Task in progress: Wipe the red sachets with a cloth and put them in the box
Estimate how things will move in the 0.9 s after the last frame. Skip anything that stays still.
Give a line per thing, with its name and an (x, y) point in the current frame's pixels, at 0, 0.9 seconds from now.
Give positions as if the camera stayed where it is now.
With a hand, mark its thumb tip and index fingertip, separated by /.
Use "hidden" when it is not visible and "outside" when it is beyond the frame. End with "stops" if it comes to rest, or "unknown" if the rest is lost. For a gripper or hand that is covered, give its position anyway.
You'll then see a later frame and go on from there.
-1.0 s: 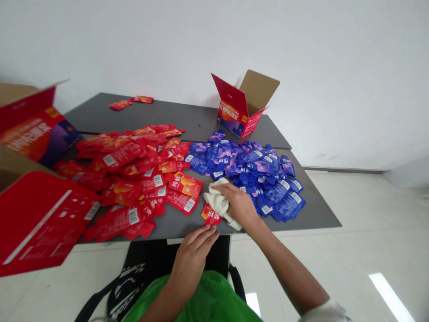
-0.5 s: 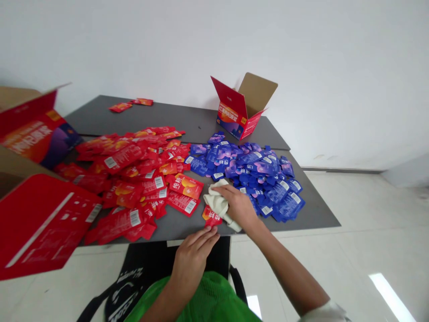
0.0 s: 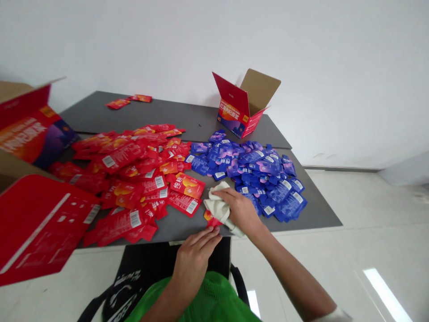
off-white cloth: (219, 207) (245, 220)
red sachet: (212, 218) (216, 206)
left hand: (205, 241)/(223, 237) (218, 235)/(223, 223)
right hand: (223, 204)/(212, 194) (245, 209)/(242, 193)

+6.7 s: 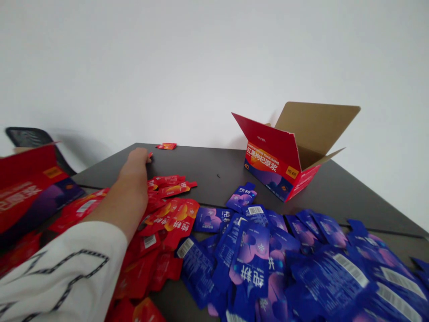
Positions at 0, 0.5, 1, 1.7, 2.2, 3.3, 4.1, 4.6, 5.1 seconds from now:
red sachet: hidden (173, 136) (173, 211) hidden hidden hidden outside hidden hidden

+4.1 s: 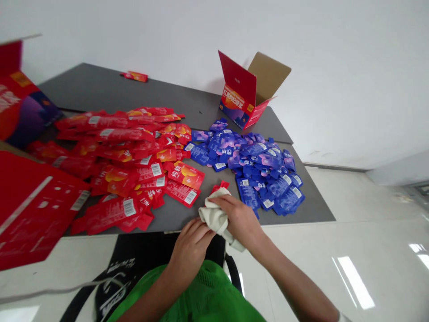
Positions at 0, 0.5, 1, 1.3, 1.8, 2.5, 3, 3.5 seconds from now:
off-white cloth: (217, 216) (214, 222) (255, 223) (248, 229) (240, 229) (238, 228) (238, 230) (239, 231)
red sachet: (220, 190) (220, 192) (220, 197) (223, 193) (164, 128) (177, 148) (202, 165) (202, 165)
left hand: (211, 233)/(221, 229) (210, 231)/(220, 229) (226, 215)/(223, 196) (218, 204)/(221, 201) (160, 142)/(174, 131) (162, 149)/(170, 139) (169, 162)/(176, 155) (192, 167)/(195, 165)
right hand: (221, 212)/(208, 201) (222, 214)/(209, 202) (258, 213)/(260, 195) (251, 221)/(251, 206) (245, 222)/(243, 208) stops

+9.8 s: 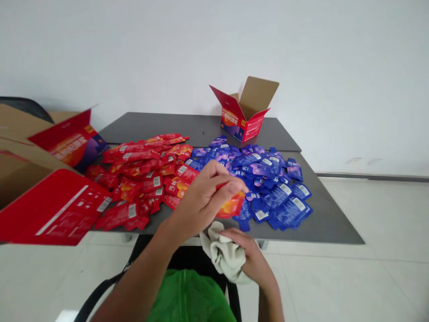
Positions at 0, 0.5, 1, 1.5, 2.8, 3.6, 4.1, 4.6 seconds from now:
off-white cloth: (224, 253) (217, 320) (225, 302) (198, 229) (221, 206) (241, 245) (232, 234) (229, 234)
red sachet: (229, 202) (207, 220) (210, 215) (215, 206) (206, 216) (206, 207) (117, 140) (139, 154)
left hand: (238, 183)/(248, 191) (216, 242)/(222, 237) (194, 244)/(210, 237) (192, 247)/(207, 243) (196, 239)/(203, 240) (191, 221)/(199, 217) (108, 136)/(119, 135) (137, 160)/(143, 158)
right hand: (224, 250)/(216, 238) (214, 317)/(201, 303) (226, 292)/(219, 280) (206, 227)/(195, 216) (228, 208)/(216, 193) (244, 238)/(249, 223) (235, 233)/(239, 221) (235, 238)/(238, 222)

